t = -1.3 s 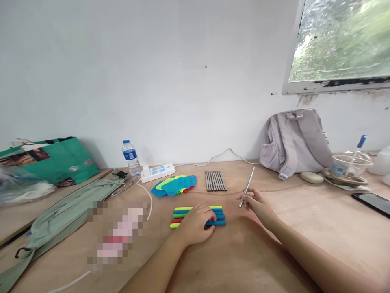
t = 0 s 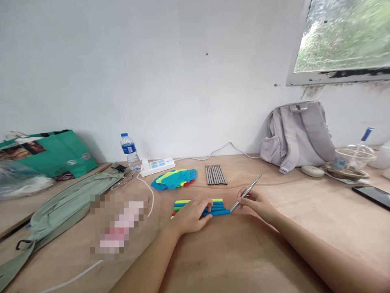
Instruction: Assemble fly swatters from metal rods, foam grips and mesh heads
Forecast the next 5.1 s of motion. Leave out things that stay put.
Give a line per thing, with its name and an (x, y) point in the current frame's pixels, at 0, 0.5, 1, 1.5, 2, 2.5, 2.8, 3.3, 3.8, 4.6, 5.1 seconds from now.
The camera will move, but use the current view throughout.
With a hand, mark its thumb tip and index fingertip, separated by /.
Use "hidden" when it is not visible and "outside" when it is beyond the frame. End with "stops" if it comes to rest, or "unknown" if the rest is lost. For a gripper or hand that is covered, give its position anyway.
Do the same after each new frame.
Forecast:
metal rod: (246, 193) (254, 194) (253, 200) (250, 208) (249, 211) (248, 209) (252, 205) (271, 183) (269, 183) (231, 185) (226, 191)
blue foam grip: (217, 213) (217, 201) (226, 209) (224, 213) (225, 215) (227, 214) (230, 211) (246, 178) (243, 182) (248, 192) (246, 196)
blue mesh swatter head: (174, 179) (174, 179) (174, 179) (174, 179) (174, 179) (174, 179) (174, 179) (174, 179) (174, 181) (187, 191) (192, 193)
left hand: (210, 216)/(213, 211) (208, 205)/(208, 203) (222, 216)/(217, 211) (222, 217)/(213, 214) (225, 219)/(215, 217) (227, 220)/(217, 219) (227, 219)/(219, 216) (169, 188)/(177, 180) (169, 190)/(176, 182) (178, 178)/(177, 176) (183, 181)/(182, 177)
right hand: (239, 199)/(240, 199) (259, 181)/(247, 193) (251, 191)/(241, 200) (243, 203)/(248, 215) (241, 206)/(243, 218) (242, 206)/(247, 219) (246, 200)/(238, 206) (261, 178)/(256, 178) (248, 185)/(246, 182) (244, 193)/(238, 189) (241, 199)/(234, 194)

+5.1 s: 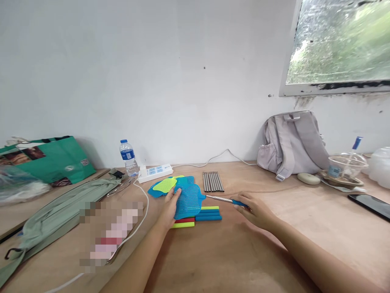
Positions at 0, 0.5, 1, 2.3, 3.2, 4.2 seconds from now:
metal rod: (222, 199) (224, 203) (228, 203) (235, 215) (276, 186) (281, 188)
blue foam grip: (241, 204) (243, 203) (248, 202) (254, 209) (292, 191) (304, 201)
blue mesh swatter head: (188, 201) (190, 204) (192, 206) (204, 231) (254, 175) (259, 176)
left hand: (180, 188)/(179, 185) (190, 198)/(187, 189) (198, 208)/(194, 201) (204, 229)/(212, 229) (184, 198)/(186, 197) (191, 205)/(195, 207)
right hand: (237, 207)/(230, 202) (240, 206)/(232, 200) (243, 206)/(244, 205) (243, 214)/(248, 218) (285, 192)/(285, 192) (227, 198)/(223, 193)

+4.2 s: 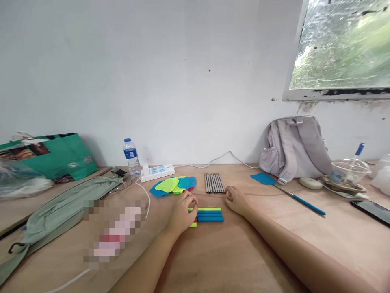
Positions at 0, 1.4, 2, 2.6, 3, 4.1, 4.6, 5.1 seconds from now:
metal rod: (222, 183) (248, 209) (250, 209) (254, 209) (253, 215) (240, 210) stops
blue foam grip: (211, 220) (212, 219) (213, 218) (220, 215) (229, 223) (220, 216) (221, 217) (222, 219)
left hand: (194, 205)/(198, 207) (203, 222)/(207, 220) (209, 221)/(212, 218) (216, 221)/(217, 216) (223, 228)/(226, 226) (215, 220)/(216, 220) unknown
right hand: (229, 199)/(225, 194) (234, 212)/(233, 216) (240, 204)/(236, 213) (246, 205)/(238, 210) (237, 211)/(227, 219) (240, 198)/(244, 218) (238, 202)/(243, 219) (233, 203)/(240, 217)

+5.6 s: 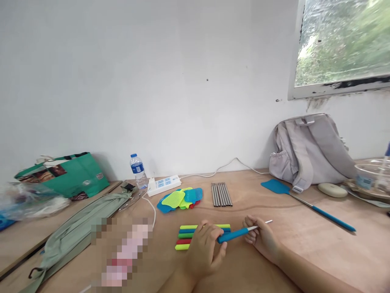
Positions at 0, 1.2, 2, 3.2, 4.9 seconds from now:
metal rod: (255, 227) (255, 212) (226, 172) (228, 194) (230, 191)
blue foam grip: (233, 235) (267, 231) hidden hidden (264, 180)
blue mesh swatter head: (193, 195) (195, 195) (202, 202) (203, 217) (201, 197)
left hand: (223, 244)/(226, 235) (189, 208)/(198, 198) (202, 184)/(203, 182) (213, 215)/(212, 201) (207, 194)/(204, 186)
right hand: (247, 215)/(257, 231) (251, 210)/(256, 223) (233, 182)/(229, 183) (236, 204)/(231, 203) (236, 200)/(230, 199)

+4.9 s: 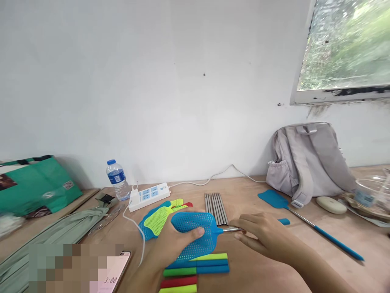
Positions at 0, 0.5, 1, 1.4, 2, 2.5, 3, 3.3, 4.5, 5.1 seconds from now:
metal rod: (235, 230) (296, 228) (303, 218) (303, 221) stops
metal rod: (224, 208) (224, 208) (224, 208) (224, 208) (222, 210) (229, 209) (234, 192) (228, 217) (232, 229) (226, 245)
blue foam grip: (283, 221) (326, 240) (325, 231) (338, 244) stops
blue mesh swatter head: (195, 234) (258, 212) (277, 201) (274, 203) stops
yellow mesh swatter head: (177, 209) (177, 209) (177, 209) (177, 220) (180, 223) (181, 217) (185, 238) (189, 269) (186, 275) (181, 284)
left hand: (203, 230)/(199, 212) (194, 214)/(191, 207) (171, 207)/(171, 207) (172, 236)/(176, 223) (178, 234)/(185, 227) (185, 223)/(190, 222) (188, 208)/(189, 209) (203, 227)/(202, 233) (207, 251)/(205, 247) (206, 268)/(207, 266)
right hand: (239, 235)/(231, 230) (312, 239)/(304, 234) (315, 223)/(313, 222) (244, 236)/(240, 237) (230, 223)/(227, 224) (236, 216)/(235, 215) (245, 202)/(239, 205) (244, 214)/(246, 221) (244, 223)/(250, 230) (234, 243)/(244, 243)

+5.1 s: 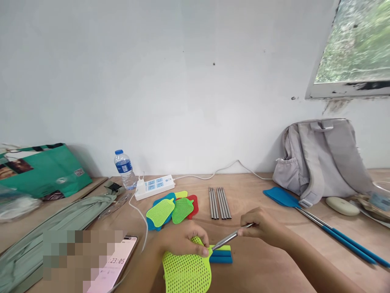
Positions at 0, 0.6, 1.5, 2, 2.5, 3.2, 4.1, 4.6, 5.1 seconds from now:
metal rod: (233, 236) (238, 211) (247, 224) (254, 215) (249, 221) (252, 226) (267, 241) (299, 215) hidden
yellow foam grip: (223, 248) (223, 248) (223, 248) (222, 247) (222, 238) (228, 228) (252, 249) (349, 260) hidden
yellow mesh swatter head: (188, 269) (197, 213) (203, 203) (269, 186) (280, 195) (305, 220) (303, 235) (272, 194) hidden
left hand: (210, 257)/(211, 255) (196, 206)/(195, 199) (185, 192)/(191, 196) (213, 248)/(216, 247) (212, 237)/(213, 240) (215, 225)/(218, 230) (242, 256)/(243, 254) (180, 262)/(184, 261) (174, 248)/(174, 251)
right hand: (238, 235)/(248, 237) (244, 210)/(249, 218) (252, 222)/(254, 239) (253, 211)/(252, 216) (247, 218)/(248, 220) (260, 213)/(253, 224) (250, 235)/(251, 246) (291, 215)/(295, 218) unknown

